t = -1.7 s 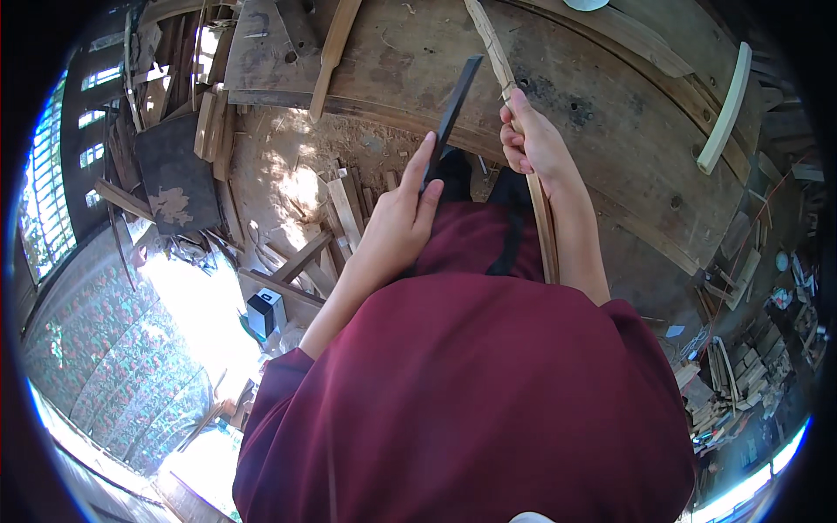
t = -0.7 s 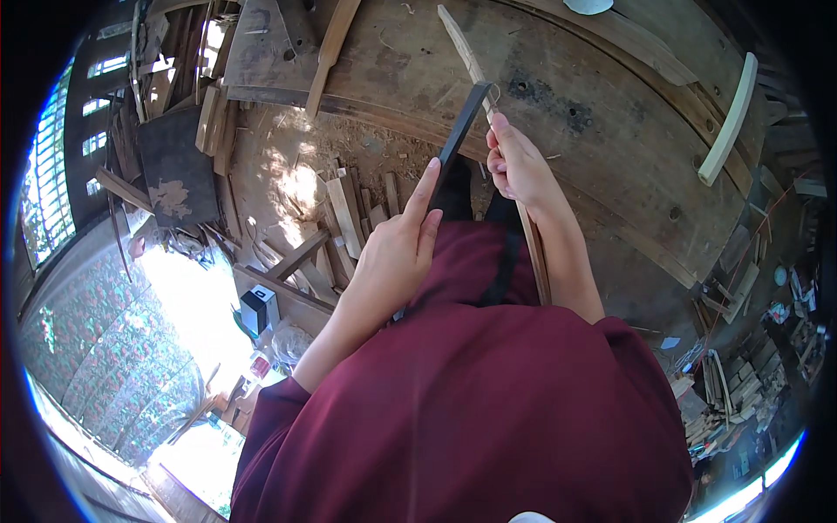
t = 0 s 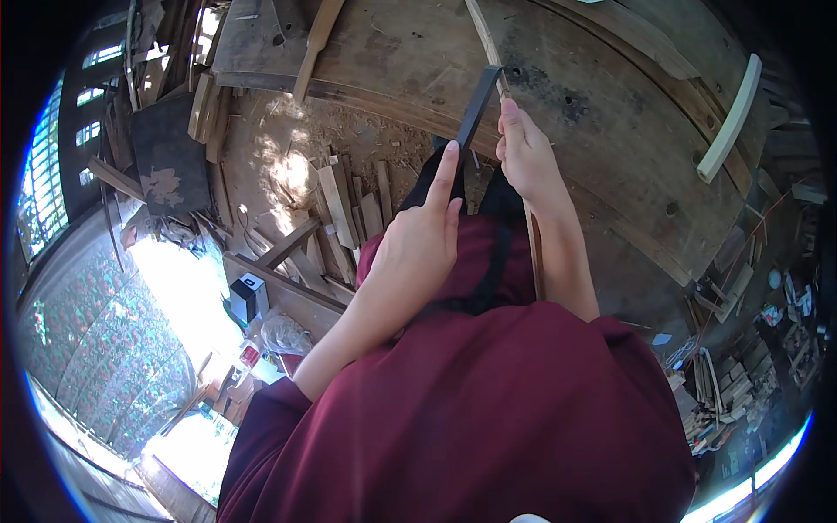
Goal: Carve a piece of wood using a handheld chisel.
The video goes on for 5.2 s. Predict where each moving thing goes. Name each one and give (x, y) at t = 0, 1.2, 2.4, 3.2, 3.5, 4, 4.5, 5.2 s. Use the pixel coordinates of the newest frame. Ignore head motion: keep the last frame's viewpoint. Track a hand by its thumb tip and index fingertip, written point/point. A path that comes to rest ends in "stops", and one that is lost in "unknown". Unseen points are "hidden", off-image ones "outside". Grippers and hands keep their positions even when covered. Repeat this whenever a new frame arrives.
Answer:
steel chisel with dark wooden handle: (462, 144) (480, 94) (481, 101) (485, 88) (478, 60) (372, 118) (466, 139) (466, 145)
long curved wooden strip with carved, marked end: (528, 204) (538, 188) (539, 197) (538, 193) (534, 199) (538, 213) (539, 203) (534, 211)
left hand: (454, 206)/(440, 144) (465, 150)/(461, 92) (470, 162)/(462, 100) (474, 153)/(466, 94) (479, 111)/(463, 63) (378, 127)/(375, 90) (449, 194)/(453, 140) (450, 210)/(449, 146)
right hand: (508, 101)/(497, 136) (536, 85)/(517, 119) (532, 96)/(515, 130) (530, 90)/(515, 126) (506, 96)/(495, 125) (532, 116)/(512, 153) (534, 107)/(512, 142) (523, 107)/(506, 144)

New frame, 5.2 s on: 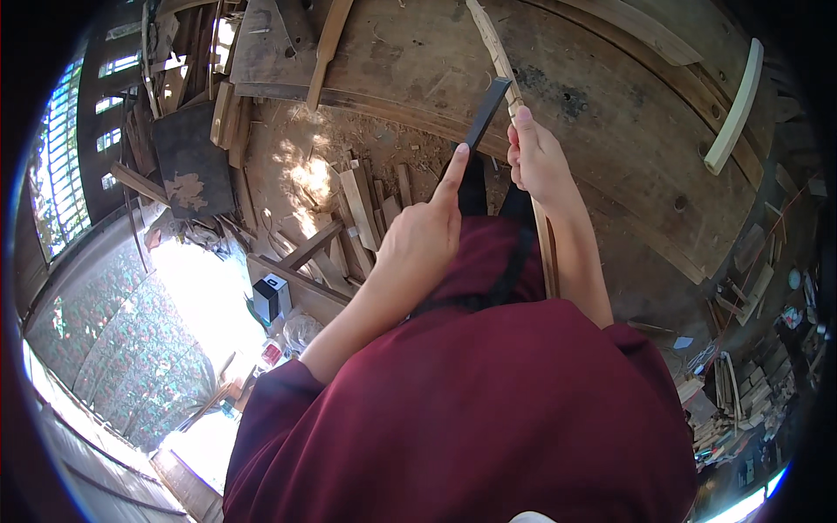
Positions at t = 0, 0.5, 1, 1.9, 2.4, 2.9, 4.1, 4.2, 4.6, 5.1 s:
steel chisel with dark wooden handle: (469, 144) (463, 141) (477, 142) (417, 78) (475, 135) (488, 102) (426, 135) (441, 149) (421, 142) (431, 130)
long curved wooden strip with carved, marked end: (539, 207) (536, 209) (534, 208) (550, 224) (555, 203) (559, 193) (578, 214) (579, 212) (575, 210) (581, 218)
left hand: (456, 207)/(453, 146) (452, 192)/(449, 139) (466, 206)/(459, 144) (417, 118)/(408, 69) (463, 189)/(460, 134) (474, 156)/(471, 102) (426, 147)/(427, 119) (441, 170)/(447, 147) (423, 166)/(411, 132) (420, 156)/(426, 116)
right hand: (523, 105)/(510, 142) (520, 112)/(509, 151) (524, 107)/(509, 147) (535, 129)/(521, 169) (543, 112)/(524, 154) (545, 102)/(526, 141) (552, 122)/(525, 165) (554, 119)/(526, 160) (557, 113)/(533, 156) (556, 116)/(536, 163)

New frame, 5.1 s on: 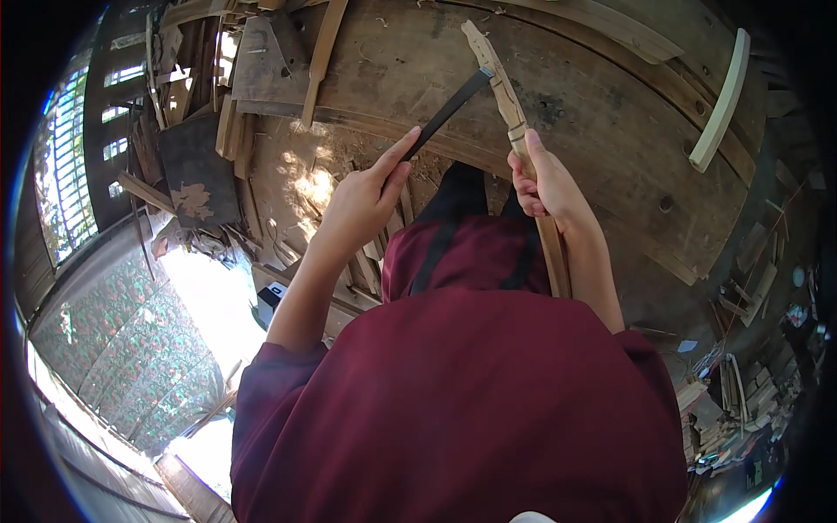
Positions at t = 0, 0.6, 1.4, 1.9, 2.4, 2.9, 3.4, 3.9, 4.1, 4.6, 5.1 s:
steel chisel with dark wooden handle: (417, 144) (413, 141) (394, 164) (331, 134) (394, 100) (432, 136) (441, 136) (468, 143) (475, 129) (500, 112) (496, 95)
long curved wooden strip with carved, marked end: (547, 222) (550, 229) (640, 167) (613, 158) (597, 137) stops
left hand: (407, 169)/(412, 131) (402, 166)/(410, 125) (380, 224)/(394, 162) (224, 247)/(302, 162) (415, 206)/(377, 179) (431, 248)/(405, 244) (458, 239)/(431, 237) (505, 258)/(494, 243) (518, 262)/(514, 229) (542, 240)/(561, 209) (481, 201)/(508, 84)
right hand: (536, 124)/(519, 171) (531, 132)/(519, 179) (567, 104)/(586, 128) (560, 108)/(576, 117) (546, 101)/(563, 110) (546, 102)/(567, 115) (533, 110)/(569, 115) (596, 154)/(590, 125) unknown

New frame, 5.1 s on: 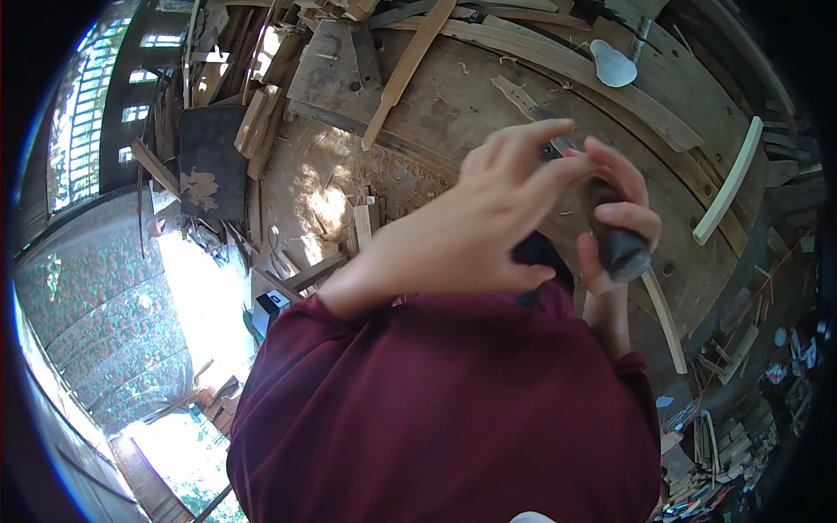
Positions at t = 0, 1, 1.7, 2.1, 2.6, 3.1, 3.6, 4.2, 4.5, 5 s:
steel chisel with dark wooden handle: (588, 180) (502, 186) (460, 190) (455, 177) (469, 170) (491, 162) (498, 155) (497, 172) (478, 146) (490, 197)
long curved wooden strip with carved, marked end: (624, 204) (624, 204) (614, 224) (557, 242) (557, 241) (553, 241) (554, 248) (552, 249) (520, 279) (565, 269)
left hand: (555, 258)/(605, 178) (494, 168)/(515, 180) (462, 212)/(457, 183) (462, 190)/(453, 148) (468, 197)/(461, 152) (490, 202)/(480, 154) (494, 197)/(488, 147) (495, 212)/(487, 159) (477, 179)/(468, 137) (478, 227)/(478, 187)
right hand: (574, 234)/(604, 207) (451, 260)/(458, 247) (580, 184)/(590, 190) (536, 192)/(521, 190) (553, 180)/(541, 159) (545, 180)/(537, 162) (554, 189)/(540, 171) (550, 190)/(536, 171) (529, 215)/(513, 210) (571, 220)/(553, 201)

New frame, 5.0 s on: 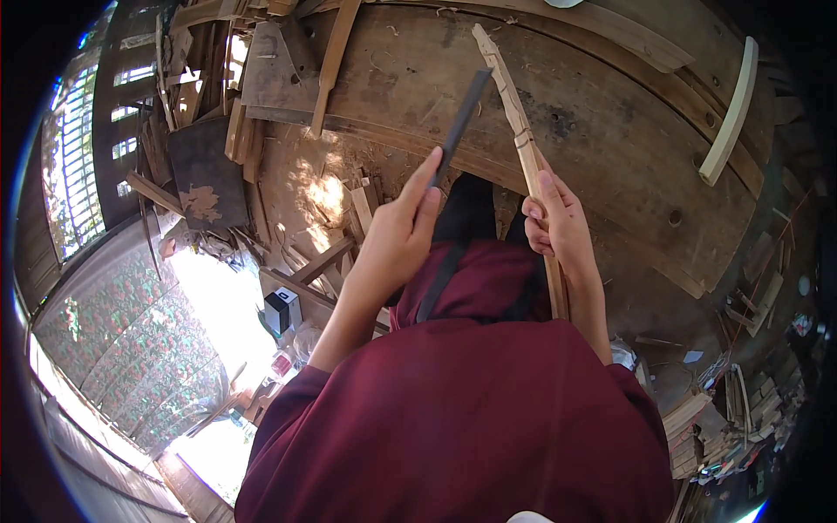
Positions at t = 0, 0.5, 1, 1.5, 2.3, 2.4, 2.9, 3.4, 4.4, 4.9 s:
steel chisel with dark wooden handle: (443, 160) (468, 126) (486, 130) (497, 127) (513, 133) (517, 116) (470, 150) (487, 148) (468, 164) (482, 169)
long curved wooden strip with carved, marked end: (545, 229) (545, 228) (560, 229) (567, 224) (574, 233) (573, 234) (564, 259) (566, 241) (568, 251) (569, 251)
left hand: (434, 194)/(430, 151) (466, 179)/(458, 129) (480, 178)/(474, 126) (497, 164)/(485, 110) (516, 166)/(504, 117) (512, 162)/(502, 114) (466, 192)/(458, 144) (487, 202)/(472, 152) (466, 205)/(458, 158) (484, 220)/(472, 172)
right hand: (545, 171)/(526, 153) (547, 173)/(527, 153) (561, 171)/(542, 151) (566, 169)/(550, 148) (576, 175)/(560, 153) (571, 178)/(556, 157) (546, 200)/(537, 174) (548, 197)/(548, 168) (562, 197)/(541, 177) (563, 198)/(543, 177)

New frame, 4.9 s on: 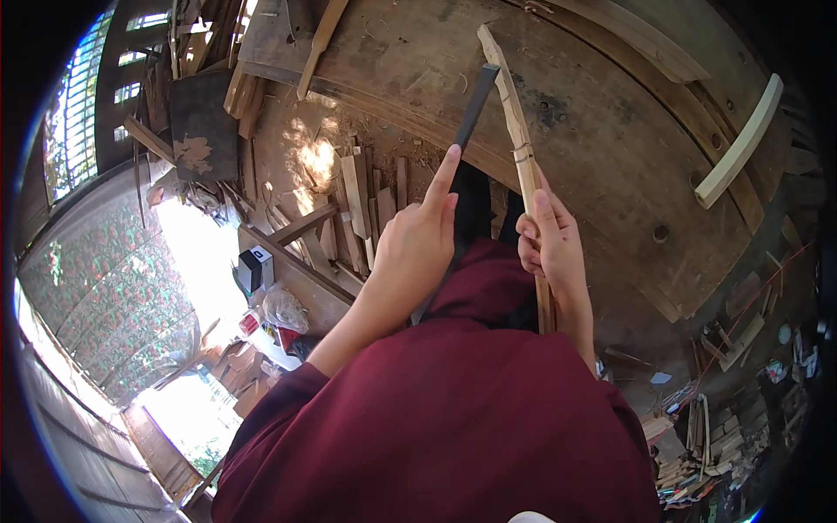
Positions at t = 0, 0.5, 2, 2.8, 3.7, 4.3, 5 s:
steel chisel with dark wooden handle: (459, 148) (472, 134) (488, 136) (430, 133) (514, 143) (434, 142) (469, 163)
long curved wooden strip with carved, marked end: (539, 246) (542, 237) (549, 242) (545, 251) (559, 237) (553, 251) (550, 225)
left hand: (453, 200)/(449, 149) (467, 190)/(457, 137) (477, 191)/(474, 137) (432, 161)/(425, 118) (503, 195)/(502, 143) (438, 162)/(432, 122) (457, 204)/(455, 155)
right hand: (542, 190)/(525, 167) (543, 182)/(527, 158) (541, 187)/(549, 155) (533, 204)/(545, 169) (554, 187)/(568, 152) (549, 198)/(539, 167) (534, 172)/(540, 140)

